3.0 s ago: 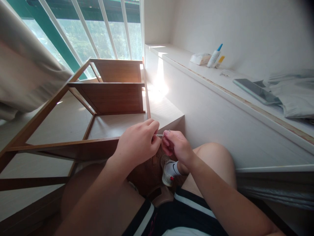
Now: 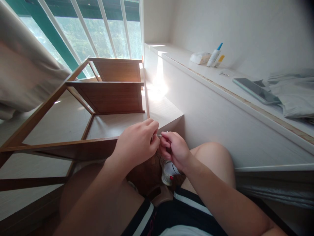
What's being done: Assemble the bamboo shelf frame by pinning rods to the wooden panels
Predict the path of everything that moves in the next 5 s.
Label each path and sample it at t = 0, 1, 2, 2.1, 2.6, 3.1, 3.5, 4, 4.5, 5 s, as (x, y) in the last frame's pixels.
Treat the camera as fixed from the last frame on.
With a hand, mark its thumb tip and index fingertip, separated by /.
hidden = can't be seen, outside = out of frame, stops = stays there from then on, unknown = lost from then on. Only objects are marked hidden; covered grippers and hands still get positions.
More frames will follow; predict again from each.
bamboo shelf frame: (95, 111) (99, 108) (105, 111) (102, 109) (97, 106) stops
metal hex key: (161, 135) (167, 132) (167, 132) (167, 132) (164, 134) (161, 135) stops

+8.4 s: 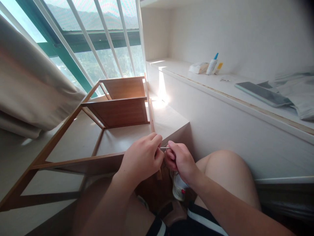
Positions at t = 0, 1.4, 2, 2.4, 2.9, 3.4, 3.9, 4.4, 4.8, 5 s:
metal hex key: (164, 148) (164, 148) (164, 148) (164, 147) (164, 149) (167, 142) (164, 148) stops
right hand: (169, 141)/(173, 158) (167, 145)/(171, 156) (167, 140)/(173, 159) (166, 141)/(174, 156) (167, 141)/(175, 156) (172, 137)/(182, 150) (168, 143)/(174, 159) (168, 150)/(172, 158) (167, 149)/(170, 153) (167, 148)/(168, 152)

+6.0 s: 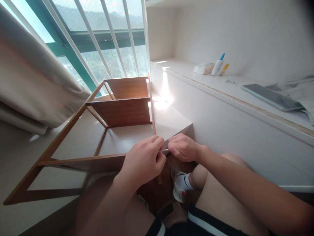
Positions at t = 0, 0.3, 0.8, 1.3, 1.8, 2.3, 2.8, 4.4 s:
metal hex key: (165, 150) (165, 150) (167, 151) (166, 152) (166, 152) (167, 150) (185, 131) (181, 143)
left hand: (158, 152)/(160, 154) (159, 152)/(160, 154) (159, 152)/(161, 155) (159, 154)/(159, 156) (158, 154)/(159, 155) (159, 151)/(161, 153) (161, 150)/(163, 152) (144, 154)/(133, 157)
right hand: (169, 150)/(177, 155) (169, 149)/(178, 155) (172, 155)/(175, 158) (171, 153)/(177, 154) (171, 152)/(178, 155) (171, 148)/(178, 154) (191, 132)/(194, 143) (185, 142)/(190, 154)

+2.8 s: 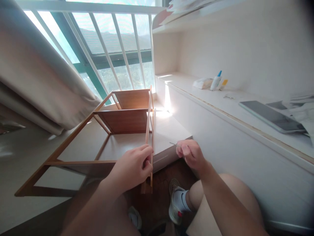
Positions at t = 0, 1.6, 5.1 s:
metal hex key: (174, 144) (174, 156) (229, 93)
left hand: (147, 162)/(148, 163) (133, 163)/(122, 164) unknown
right hand: (179, 146)/(182, 158) (177, 155)/(182, 168) (232, 93)/(229, 95)

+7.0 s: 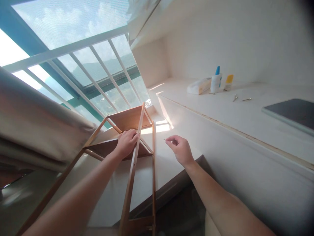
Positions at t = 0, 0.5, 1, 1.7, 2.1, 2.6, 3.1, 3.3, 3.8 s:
small silver screw: (164, 140) (165, 142) (162, 143) (163, 143) (164, 144) (167, 145) (167, 146) (167, 146) (162, 145)
left hand: (139, 134)/(137, 139) (138, 135)/(139, 140) (138, 137)/(139, 137) (140, 134)/(137, 140) (139, 134)/(136, 141) (139, 134)/(136, 142) (139, 133)/(137, 141) (135, 134)/(137, 132) (142, 138)/(138, 142)
right hand: (167, 141)/(166, 142) (167, 145)/(166, 145) (165, 145)/(163, 145) (166, 145)/(164, 145) (166, 145)/(166, 145) (169, 147)/(169, 146) (169, 148)/(169, 146) (168, 148)/(169, 146) (164, 146)/(164, 145)

